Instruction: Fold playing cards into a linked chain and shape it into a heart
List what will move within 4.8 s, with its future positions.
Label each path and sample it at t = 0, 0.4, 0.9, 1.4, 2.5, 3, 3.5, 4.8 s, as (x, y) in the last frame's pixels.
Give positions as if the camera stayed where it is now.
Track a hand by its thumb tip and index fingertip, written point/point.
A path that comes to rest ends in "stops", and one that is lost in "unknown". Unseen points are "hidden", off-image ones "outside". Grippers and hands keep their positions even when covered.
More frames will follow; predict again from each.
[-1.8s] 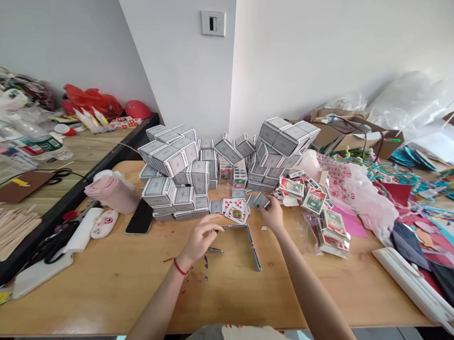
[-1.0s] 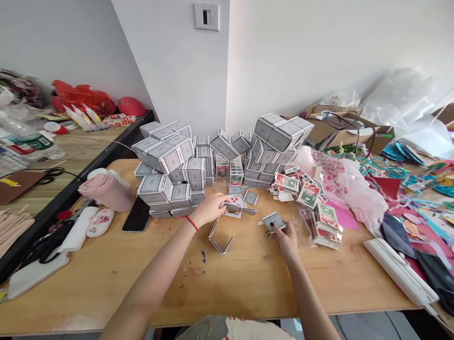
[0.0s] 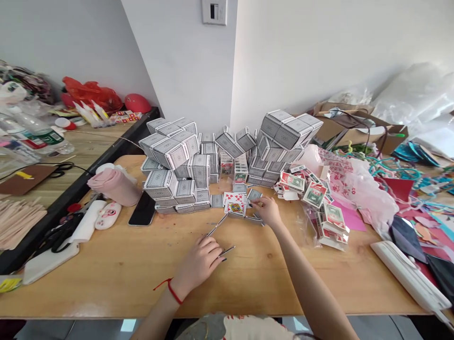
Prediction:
linked chain of folded playing cards: (217, 226) (219, 224) (223, 219) (225, 216) stops
face playing card: (236, 207) (236, 206) (268, 204) (259, 232) (260, 224) (256, 223) (252, 225) (247, 229)
left hand: (223, 259)/(224, 258) (226, 258)/(227, 254) (226, 259)/(230, 254) (230, 244)/(235, 243) (225, 238)/(230, 235) (227, 239)/(231, 237) stops
right hand: (254, 205)/(253, 204) (244, 208)/(245, 205) (274, 212)/(273, 210) (268, 239)/(266, 236) (267, 228)/(266, 239) (263, 223)/(260, 230) (260, 218)/(255, 223) (249, 223)/(249, 227)

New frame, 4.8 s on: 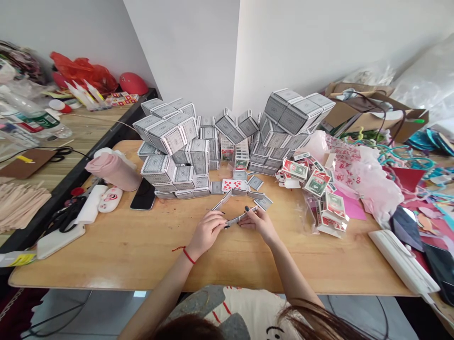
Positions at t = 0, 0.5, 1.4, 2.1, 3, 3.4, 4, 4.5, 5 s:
linked chain of folded playing cards: (223, 202) (223, 201) (223, 204) (225, 220) (230, 221) (230, 221) (232, 221) stops
left hand: (224, 225)/(228, 225) (224, 226)/(228, 226) (227, 230)/(226, 231) (223, 224)/(227, 220) (229, 229)/(233, 214) (230, 230)/(233, 213) (232, 230)/(235, 214) (234, 232)/(237, 217) (233, 229)/(237, 221)
right hand: (248, 209)/(247, 214) (243, 212)/(243, 217) (242, 211)/(244, 214) (244, 220)/(241, 220) (247, 216)/(244, 218) (246, 215)/(243, 218) (246, 218)/(244, 219) (241, 224)/(245, 221) (248, 217)/(249, 212)

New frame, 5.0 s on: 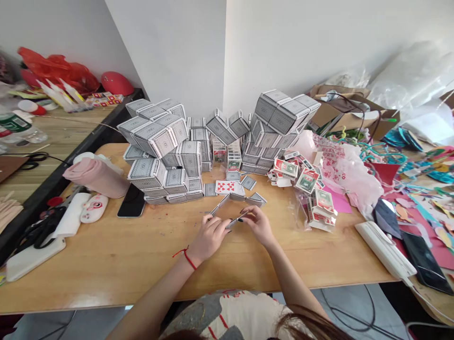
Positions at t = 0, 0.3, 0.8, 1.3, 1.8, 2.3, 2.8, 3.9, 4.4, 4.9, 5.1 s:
linked chain of folded playing cards: (230, 225) (230, 226) (232, 227) (232, 228) (231, 228) (228, 232) (220, 231) (229, 233) (228, 231) (229, 234) (229, 235)
left hand: (228, 232)/(232, 223) (229, 234)/(234, 225) (230, 233)/(230, 234) (229, 228)/(227, 231) (229, 229)/(228, 229) (224, 220)/(228, 210) (224, 196)/(235, 188) (209, 210)/(214, 199) (209, 208)/(212, 195) (213, 214)/(220, 199) (214, 213)/(220, 199)
right hand: (242, 218)/(244, 213) (245, 218)/(244, 207) (242, 226)/(235, 211) (241, 229)/(234, 225) (242, 228)/(233, 227) (256, 218)/(251, 208) (248, 195)/(244, 190) (254, 208)/(245, 205) unknown

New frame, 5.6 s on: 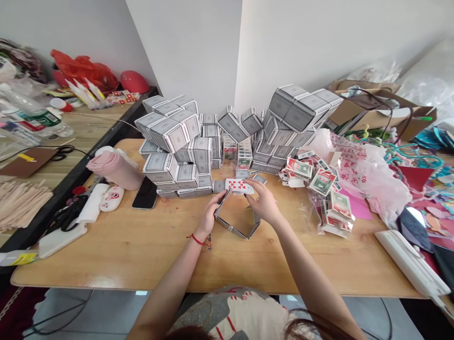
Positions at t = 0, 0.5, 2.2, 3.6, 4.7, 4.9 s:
linked chain of folded playing cards: (236, 231) (235, 232) (236, 257) (209, 247) stops
left hand: (218, 205)/(226, 193) (223, 207)/(229, 196) (231, 208)/(239, 200) (223, 208)/(222, 211) (221, 212)/(230, 196) (223, 213)/(229, 197)

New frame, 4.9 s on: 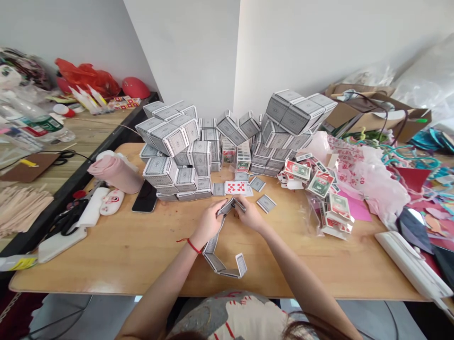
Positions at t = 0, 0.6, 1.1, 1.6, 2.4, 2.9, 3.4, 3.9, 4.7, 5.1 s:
linked chain of folded playing cards: (211, 247) (205, 254) (207, 254) (207, 257) (214, 258) (209, 248) (214, 253) (236, 237) stops
left hand: (222, 216)/(229, 200) (221, 219)/(224, 224) (223, 215)/(226, 214) (230, 217)/(231, 214) (222, 213)/(227, 201) (232, 200)/(236, 193) (225, 197)/(230, 195) (217, 196)/(223, 196) (215, 201)/(225, 199) (213, 201)/(225, 200)
right hand: (236, 208)/(232, 202) (239, 205)/(234, 201) (237, 208)/(231, 203) (242, 211)/(238, 211) (241, 212)/(244, 193) (239, 268)/(231, 248) (247, 243)/(252, 243) (261, 207)/(258, 197) (246, 239)/(241, 231) (257, 222)/(265, 206)

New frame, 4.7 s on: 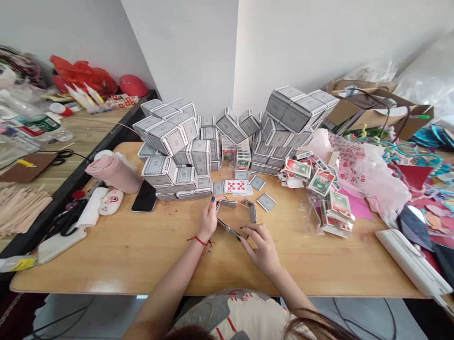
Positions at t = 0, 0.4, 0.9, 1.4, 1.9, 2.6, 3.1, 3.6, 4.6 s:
linked chain of folded playing cards: (233, 232) (234, 233) (234, 235) (235, 235) (237, 238) (257, 252) (264, 252) (265, 250) (273, 250)
folded grey-backed playing card: (266, 202) (266, 202) (266, 202) (268, 199) (251, 195) (240, 201) (240, 200) (238, 199) (242, 198)
left hand: (214, 200)/(225, 198) (213, 200)/(225, 199) (219, 205)/(224, 201) (225, 203)/(230, 197) (242, 194)/(248, 188) (232, 201)/(237, 197) (232, 200)/(236, 197) (229, 200)/(232, 197) (233, 198)/(238, 193)
right hand: (246, 238)/(241, 230) (257, 221)/(265, 205) (257, 218)/(259, 206) (268, 204)/(268, 201) (260, 202)/(262, 193) (261, 200)/(254, 202) (256, 198)/(250, 203) (257, 197)/(249, 201) (259, 195)/(249, 204)

